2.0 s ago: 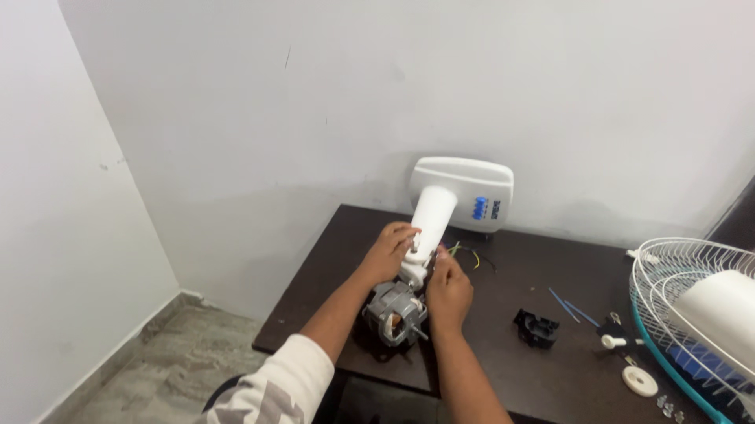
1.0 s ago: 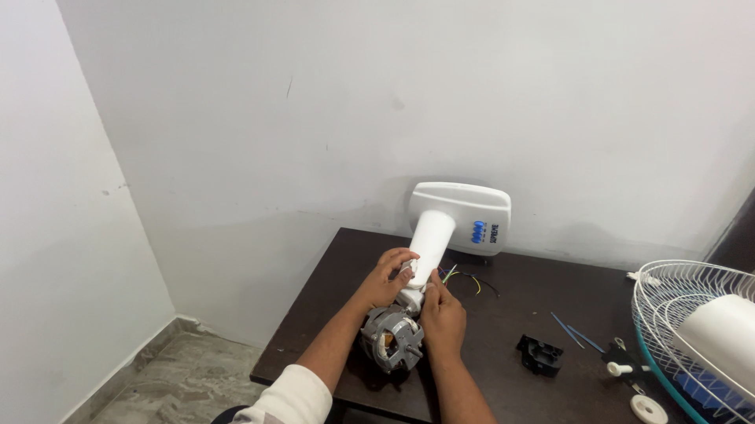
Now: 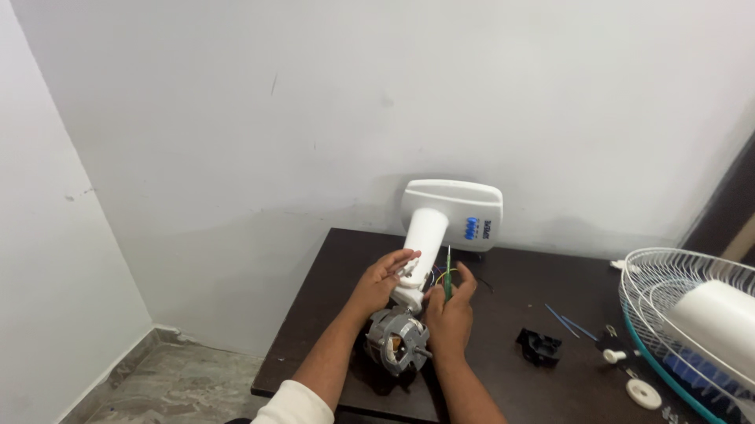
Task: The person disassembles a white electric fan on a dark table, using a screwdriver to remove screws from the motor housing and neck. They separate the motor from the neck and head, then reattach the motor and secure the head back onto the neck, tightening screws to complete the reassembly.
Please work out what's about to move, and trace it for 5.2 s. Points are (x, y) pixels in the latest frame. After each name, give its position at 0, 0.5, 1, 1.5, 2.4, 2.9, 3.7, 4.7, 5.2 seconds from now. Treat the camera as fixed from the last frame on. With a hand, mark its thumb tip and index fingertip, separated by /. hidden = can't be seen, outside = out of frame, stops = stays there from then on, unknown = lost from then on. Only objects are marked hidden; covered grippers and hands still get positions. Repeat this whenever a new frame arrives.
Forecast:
green screwdriver: (448, 278) (446, 288) (445, 287) (436, 291) (434, 292) (447, 293) (440, 287) stops
left hand: (400, 278)/(411, 251) (394, 270)/(399, 252) (398, 280)/(394, 241) (392, 266)/(387, 239) (398, 271)/(397, 237) (378, 256)/(378, 236) (388, 256)/(399, 241) (388, 256)/(397, 238) (372, 247)/(382, 238)
right hand: (439, 288)/(452, 269) (441, 283)/(447, 279) (443, 285)/(444, 282) (437, 287)/(438, 284) (433, 287)/(432, 284) (445, 282)/(446, 281) (443, 282)/(441, 281) stops

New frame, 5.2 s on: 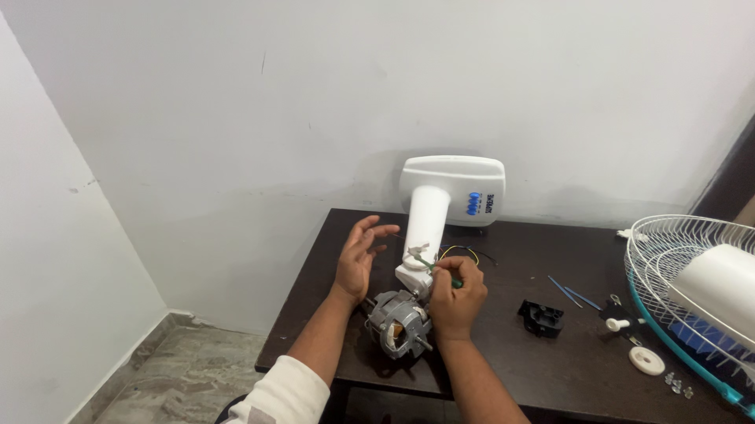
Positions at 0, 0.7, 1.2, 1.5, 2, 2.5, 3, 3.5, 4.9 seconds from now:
green screwdriver: (439, 271) (437, 261) (447, 268) (449, 267) (442, 269) (452, 265) (444, 269) (452, 267) (463, 266)
left hand: (368, 231)/(379, 222) (385, 238)/(402, 245) (390, 242)/(400, 226) (374, 234)/(388, 229) (391, 243)/(405, 231) (388, 241)/(403, 231) (393, 247)/(405, 228) (381, 238)/(394, 228) (395, 247)/(407, 227)
right hand: (446, 268)/(443, 267) (442, 260)/(441, 260) (454, 268)/(450, 267) (457, 267)/(452, 268) (446, 265)/(444, 265) (452, 262)/(451, 262) (449, 267)/(446, 266) (456, 267)/(453, 268) (469, 269)/(464, 269)

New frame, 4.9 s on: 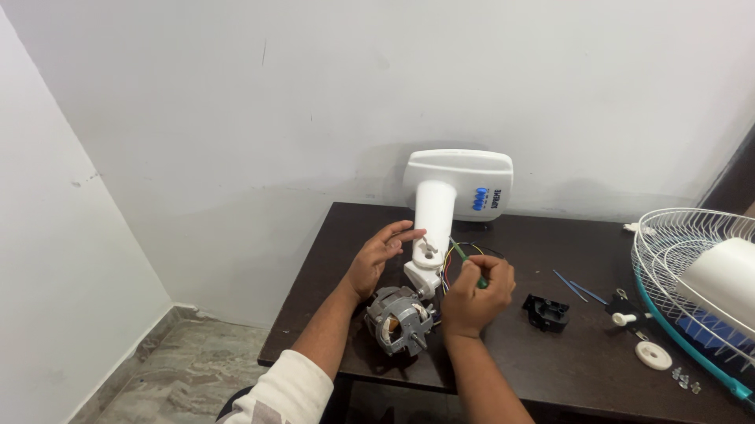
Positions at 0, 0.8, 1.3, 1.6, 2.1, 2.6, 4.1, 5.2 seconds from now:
green screwdriver: (467, 263) (454, 259) (469, 248) (474, 246) (468, 246) (473, 248) (477, 249) (494, 257)
right hand: (473, 266)/(468, 266) (459, 259)/(454, 261) (430, 253)/(445, 247) (447, 250)/(447, 247) (440, 253)/(447, 249) (441, 252)/(451, 251) (460, 249)/(460, 242) (460, 246)/(462, 245)

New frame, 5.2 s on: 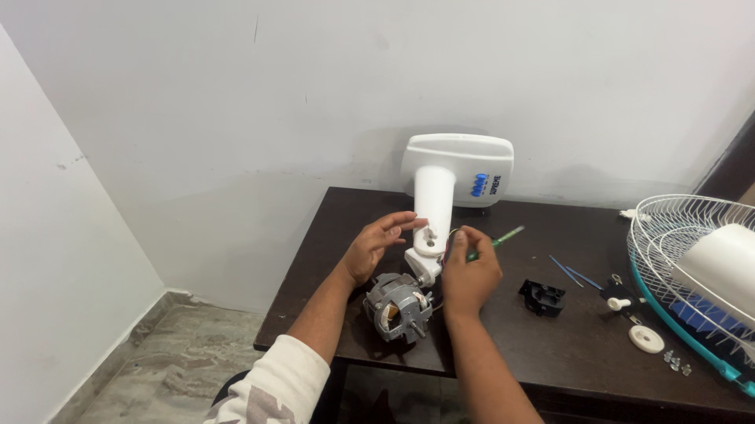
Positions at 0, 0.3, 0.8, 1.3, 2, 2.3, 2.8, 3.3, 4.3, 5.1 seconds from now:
white fan stand with motor: (433, 203) (433, 202) (435, 202) (436, 201) (446, 207) (442, 204) (439, 202) (436, 202) (435, 205) (431, 218)
green screwdriver: (493, 244) (492, 238) (491, 237) (484, 233) (517, 250) (644, 341) (703, 356) (651, 331) (479, 232) (481, 243)
white wing bolt: (429, 233) (432, 232) (432, 233) (436, 230) (478, 232) (577, 302) (624, 328) stops
left hand: (398, 228)/(415, 213) (398, 227)/(415, 215) (399, 227)/(416, 215) (399, 230)/(416, 219) (427, 257)/(425, 222) (423, 252)/(419, 214) (421, 249)/(414, 211) (422, 252)/(413, 212) (408, 224)/(403, 200) (451, 290)/(432, 267)
right hand: (459, 233)/(461, 231) (434, 233)/(452, 242) (438, 234)/(453, 235) (441, 236)/(448, 236) (471, 242)/(477, 239) (579, 317)/(590, 312) (633, 340)/(640, 338) (593, 336)/(603, 330) (451, 239)/(451, 233) (457, 244)/(453, 243)

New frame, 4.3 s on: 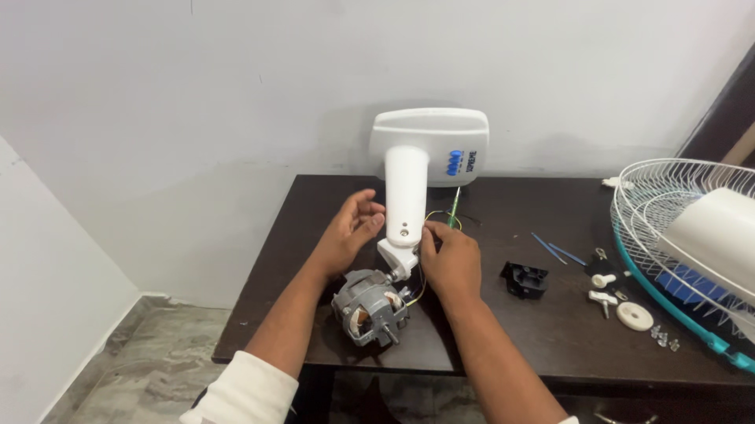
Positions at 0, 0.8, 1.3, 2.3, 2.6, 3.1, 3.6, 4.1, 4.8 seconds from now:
green screwdriver: (452, 218) (455, 230) (454, 230) (456, 228) (447, 227) (409, 236) (407, 236) (405, 238) (400, 239)
left hand: (378, 215)/(373, 191) (427, 281)/(408, 257) (412, 239)/(386, 219) (373, 193)/(361, 210) (380, 198)/(378, 216) (374, 201)/(370, 216) (374, 199)/(370, 213) (375, 201)/(368, 215) (378, 221)/(368, 213)
right hand: (423, 227)/(424, 221) (430, 233)/(428, 231) (444, 227)/(461, 222) (447, 227)/(454, 219) (439, 229)/(442, 220) (409, 226)/(409, 226) (404, 226)/(400, 233) (397, 231)/(398, 244) (389, 237)/(399, 232)

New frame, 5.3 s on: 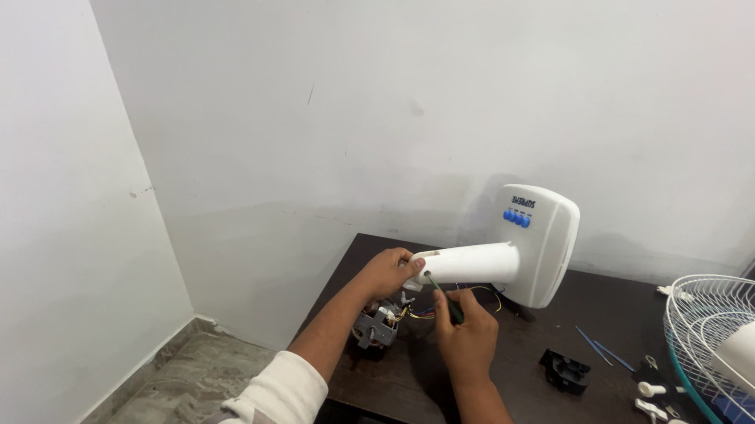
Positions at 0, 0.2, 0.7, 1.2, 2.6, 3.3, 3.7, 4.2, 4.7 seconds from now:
left hand: (424, 261)/(414, 263) (426, 260)/(416, 264) (427, 262)/(415, 248) (434, 269)/(429, 260) (435, 271)/(431, 266) (436, 266)/(429, 258) (434, 263)/(430, 254) stops
right hand: (436, 293)/(446, 300) (434, 302)/(435, 298) (440, 292)/(446, 298) (453, 285)/(456, 285) (457, 287)/(459, 288) (449, 292)/(456, 292) (453, 290)/(457, 302) (451, 293)/(455, 301) (440, 296)/(446, 293)

